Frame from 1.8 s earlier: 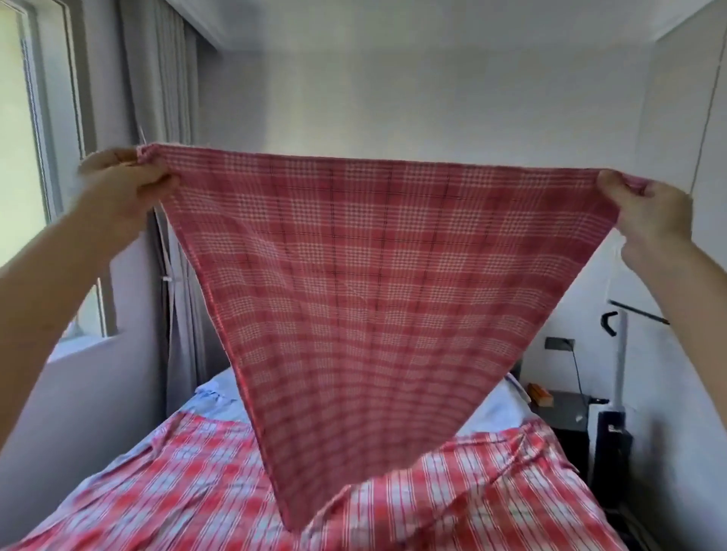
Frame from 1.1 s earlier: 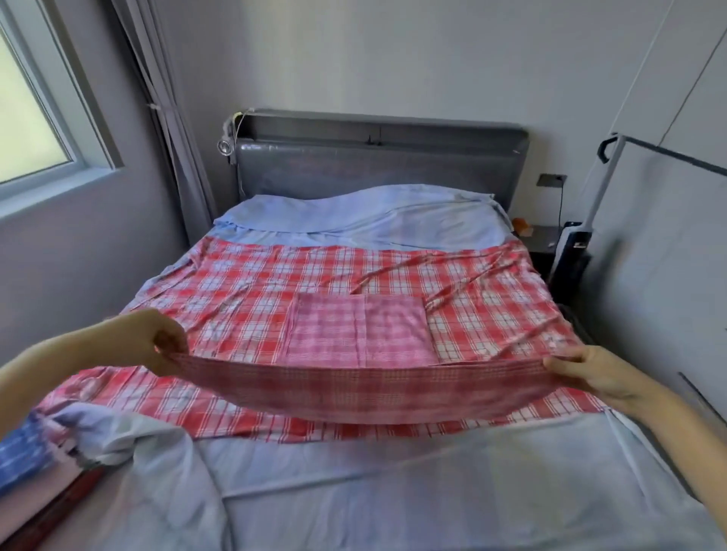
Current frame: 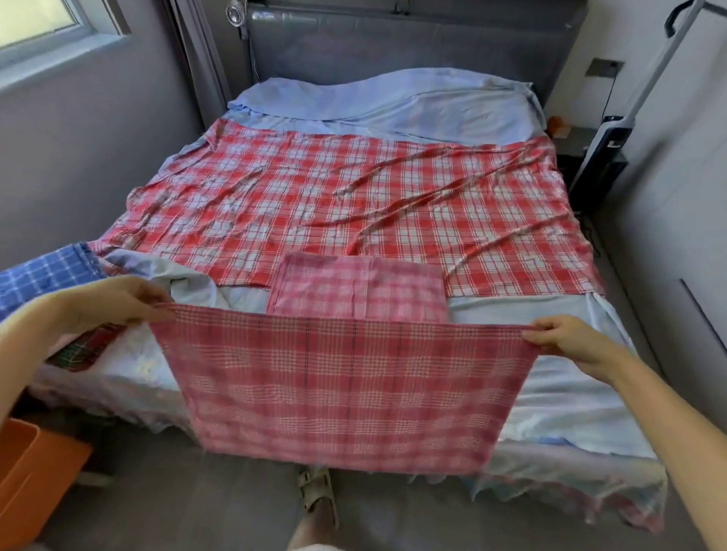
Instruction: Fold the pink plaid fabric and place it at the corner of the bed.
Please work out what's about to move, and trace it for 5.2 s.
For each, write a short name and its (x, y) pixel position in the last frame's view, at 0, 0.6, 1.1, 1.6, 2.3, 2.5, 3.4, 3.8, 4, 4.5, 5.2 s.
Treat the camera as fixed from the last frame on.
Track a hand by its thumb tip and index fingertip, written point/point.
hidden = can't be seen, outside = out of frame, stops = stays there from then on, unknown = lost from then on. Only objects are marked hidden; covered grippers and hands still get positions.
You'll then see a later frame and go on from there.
pink plaid fabric: (352, 381) (347, 322) (354, 324) (353, 334) (355, 321) (355, 300) (362, 296) (355, 298) (347, 284) (320, 284) (310, 267)
left hand: (174, 322)/(173, 321) (264, 232)/(261, 232) (290, 247)/(285, 245) (276, 325)/(258, 324) (251, 368)/(248, 365) (262, 325)/(257, 318) (299, 248)/(289, 244) (390, 307)/(393, 296) (375, 287)/(376, 281) (349, 273)/(344, 274) (280, 278)/(289, 284)
right hand: (521, 335)/(517, 342) (461, 257)/(463, 265) (442, 269)/(446, 272) (437, 362)/(451, 364) (451, 385)/(452, 380) (454, 346)/(453, 341) (445, 265)/(451, 274) (419, 292)/(431, 297) (407, 282)/(416, 257) (338, 295)/(342, 287) (300, 256)/(316, 242)

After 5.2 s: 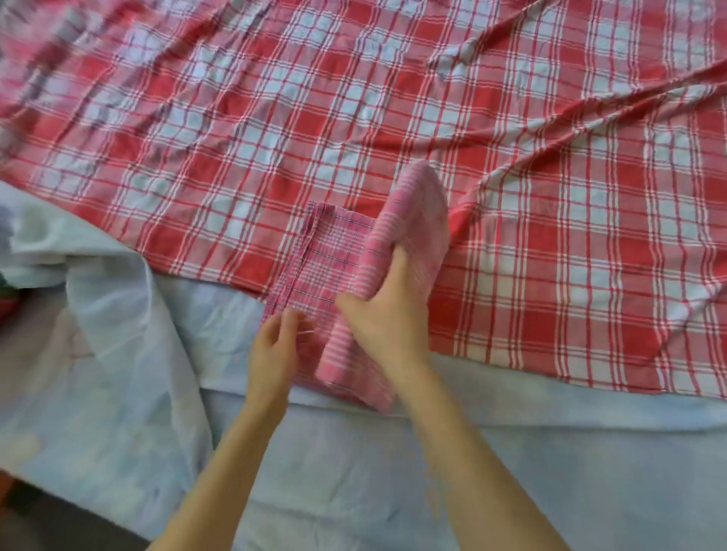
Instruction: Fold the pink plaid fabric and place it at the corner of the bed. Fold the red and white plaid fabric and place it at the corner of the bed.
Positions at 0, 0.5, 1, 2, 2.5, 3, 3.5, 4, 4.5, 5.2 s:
pink plaid fabric: (361, 278) (311, 311) (275, 491) hidden outside outside outside outside outside hidden
red and white plaid fabric: (454, 131) (454, 131) (454, 131) (454, 131) (454, 131) (138, 6) outside outside hidden hidden
left hand: (288, 309)/(308, 320) (263, 349)/(262, 357) (236, 429)/(227, 426) outside outside outside outside outside unknown
right hand: (339, 291)/(386, 238) (346, 330)/(373, 328) (292, 536)/(296, 527) outside outside outside outside outside unknown

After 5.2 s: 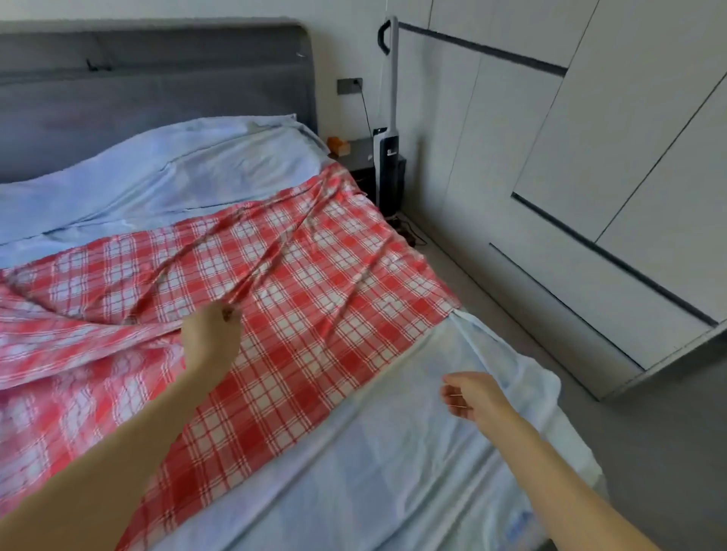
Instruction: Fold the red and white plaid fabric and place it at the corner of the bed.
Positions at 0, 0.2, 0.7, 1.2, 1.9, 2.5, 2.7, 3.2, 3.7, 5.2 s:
red and white plaid fabric: (216, 295) (310, 279) (377, 266) (343, 282) (323, 287) (318, 289) (314, 294) (330, 270) (312, 256) (387, 509)
left hand: (235, 307)/(238, 321) (353, 260)/(355, 273) (410, 288)/(411, 291) (361, 323)/(362, 324) (299, 329)/(301, 330) (306, 314)/(307, 314) (302, 314)/(302, 315) (325, 291)/(327, 292) (341, 286)/(354, 276) (411, 244)/(392, 180)
right hand: (442, 382)/(441, 383) (495, 348)/(495, 348) (485, 324)/(484, 326) (455, 301)/(457, 301) (414, 354)/(414, 351) (394, 332)/(394, 334) (381, 331)/(383, 339) (381, 251)/(379, 250) (373, 279)/(346, 270) (401, 237)/(374, 256)

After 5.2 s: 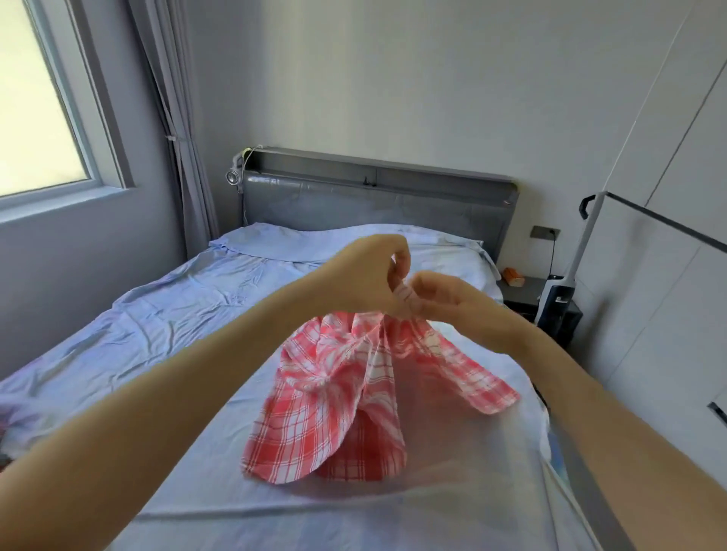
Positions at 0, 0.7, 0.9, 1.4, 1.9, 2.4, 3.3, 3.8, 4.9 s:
red and white plaid fabric: (352, 386) (412, 346) (420, 366) (453, 368) (432, 357) (465, 373) (431, 374) (424, 341) (436, 358)
left hand: (409, 305)/(400, 278) (415, 261)/(414, 280) (416, 297)/(427, 294) (457, 310)/(445, 306) (401, 327)/(400, 334) (434, 316)/(427, 298) (393, 344)/(380, 349) (379, 350)/(384, 351) (254, 325)/(257, 321)
right hand: (400, 297)/(398, 306) (474, 146)/(467, 151) (482, 177)/(478, 180) (482, 192)/(478, 195) (502, 183)/(500, 187) (569, 282)/(565, 273) (448, 257)/(463, 264) (444, 174)/(462, 180) (574, 229)/(580, 237)

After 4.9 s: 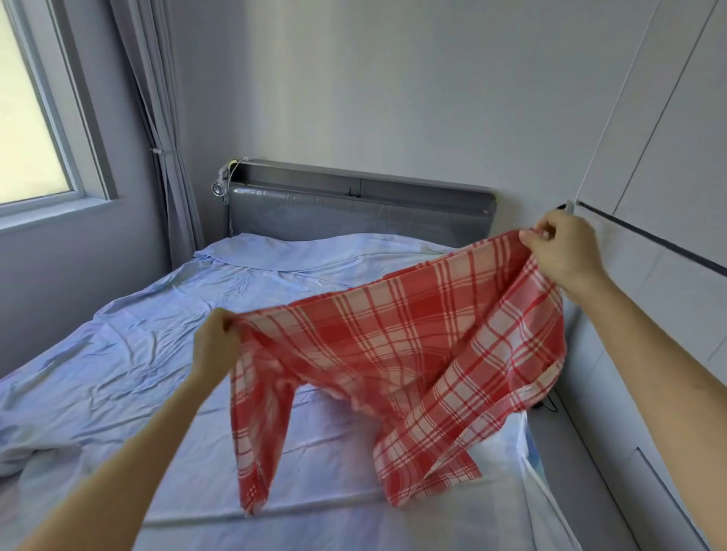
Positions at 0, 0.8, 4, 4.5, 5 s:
red and white plaid fabric: (403, 352) (374, 410) (177, 422) (198, 452) (217, 480)
left hand: (234, 328)/(238, 323) (214, 233)/(222, 212) unknown
right hand: (521, 232)/(527, 239) (483, 378)/(507, 369) outside/(319, 550) unknown

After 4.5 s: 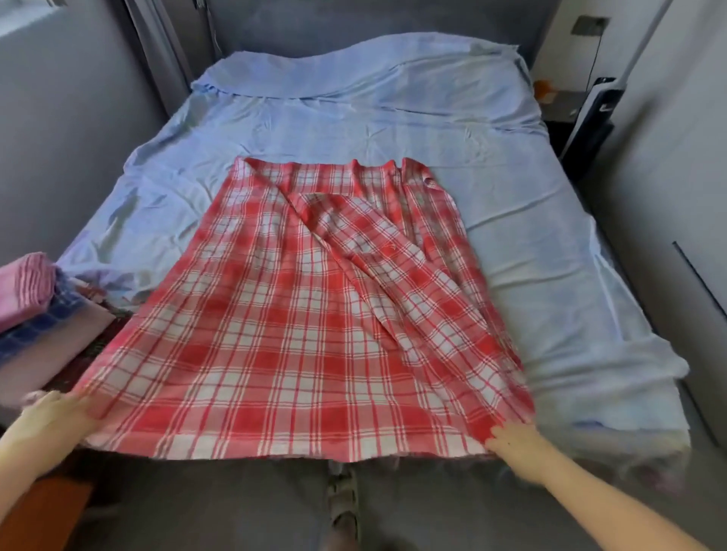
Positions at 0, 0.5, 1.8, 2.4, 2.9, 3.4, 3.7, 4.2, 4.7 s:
red and white plaid fabric: (342, 273) (356, 294) (473, 339) (462, 340) (459, 338) (465, 336) (470, 319) (444, 278) (414, 243)

